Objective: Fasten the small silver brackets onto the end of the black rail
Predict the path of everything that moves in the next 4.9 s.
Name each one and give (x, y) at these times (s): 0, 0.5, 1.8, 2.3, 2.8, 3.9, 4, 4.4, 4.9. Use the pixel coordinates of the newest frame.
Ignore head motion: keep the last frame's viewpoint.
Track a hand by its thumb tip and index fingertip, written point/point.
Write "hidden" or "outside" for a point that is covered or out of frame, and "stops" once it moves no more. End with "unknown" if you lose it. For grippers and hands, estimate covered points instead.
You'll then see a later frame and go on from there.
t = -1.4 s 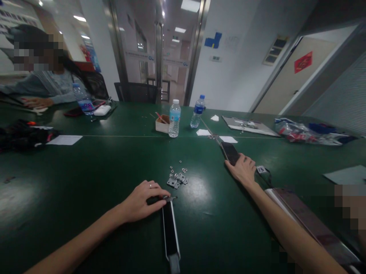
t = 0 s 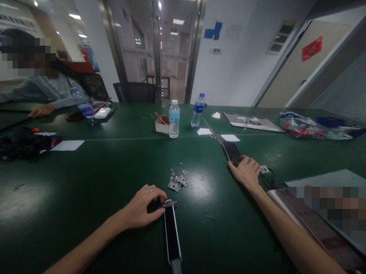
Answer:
right hand: (230, 162)/(242, 158) (230, 162)/(242, 159) (190, 175)/(187, 175) (198, 180)/(197, 181) (190, 188)/(187, 188) (183, 202)/(179, 203) (184, 201)/(180, 202) (186, 204)/(182, 204) (183, 204)/(181, 201)

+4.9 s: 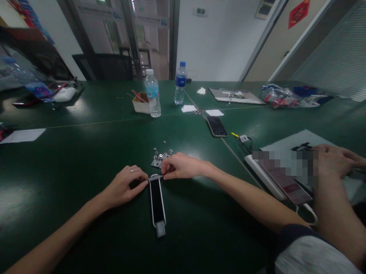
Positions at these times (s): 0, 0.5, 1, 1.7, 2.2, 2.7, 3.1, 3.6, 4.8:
right hand: (165, 179)/(164, 177) (166, 179)/(163, 177) (161, 178)/(156, 175) (172, 154)/(169, 154) (174, 153)/(170, 152) (168, 177)/(164, 179) (166, 180)/(164, 179) (166, 180)/(161, 178) (176, 155)/(173, 154)

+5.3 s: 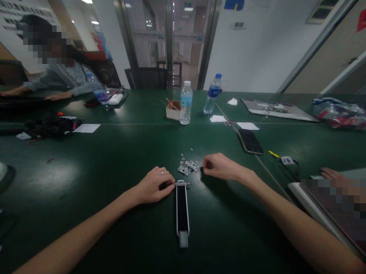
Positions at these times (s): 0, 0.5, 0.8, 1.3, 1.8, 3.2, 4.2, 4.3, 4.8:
right hand: (204, 171)/(204, 172) (193, 188)/(192, 186) (192, 188)/(192, 186) (191, 186)/(192, 186) (191, 189)/(190, 183) (202, 166)/(198, 166) (195, 186)/(196, 185) (194, 188)/(195, 188) (194, 189)/(193, 188)

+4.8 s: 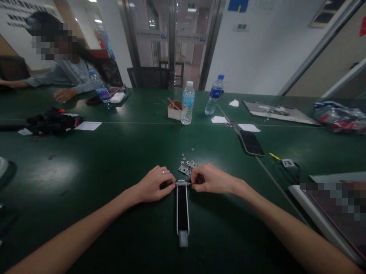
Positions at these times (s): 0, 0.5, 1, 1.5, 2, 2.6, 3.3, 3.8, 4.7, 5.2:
small silver bracket: (193, 165) (192, 164) (196, 163) (202, 159) stops
right hand: (195, 188)/(194, 187) (195, 175)/(194, 174) (198, 169)/(196, 162) (199, 164)/(198, 160) (200, 174)/(199, 172) (195, 187)/(195, 186) (192, 188)/(192, 185) (191, 188)/(190, 185) (192, 187)/(191, 185) (193, 171)/(192, 172)

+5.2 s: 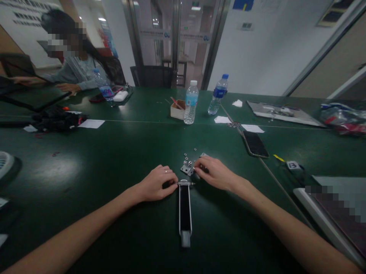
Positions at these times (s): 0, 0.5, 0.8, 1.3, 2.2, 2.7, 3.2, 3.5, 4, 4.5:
right hand: (196, 171)/(195, 172) (199, 165)/(195, 162) (201, 172)/(203, 172) (197, 186)/(198, 186) (198, 186)/(197, 184) (199, 174)/(196, 174) (193, 188)/(193, 185) stops

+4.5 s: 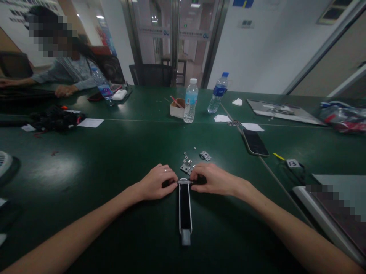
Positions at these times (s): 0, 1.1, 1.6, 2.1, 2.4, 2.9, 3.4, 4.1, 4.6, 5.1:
right hand: (194, 188)/(194, 184) (198, 170)/(193, 167) (199, 168)/(197, 169) (198, 170)/(198, 170) (200, 172)/(200, 172) (182, 184)/(182, 187) (191, 181)/(189, 179) (196, 180)/(196, 183) (194, 179)/(192, 179) (192, 169)/(188, 162)

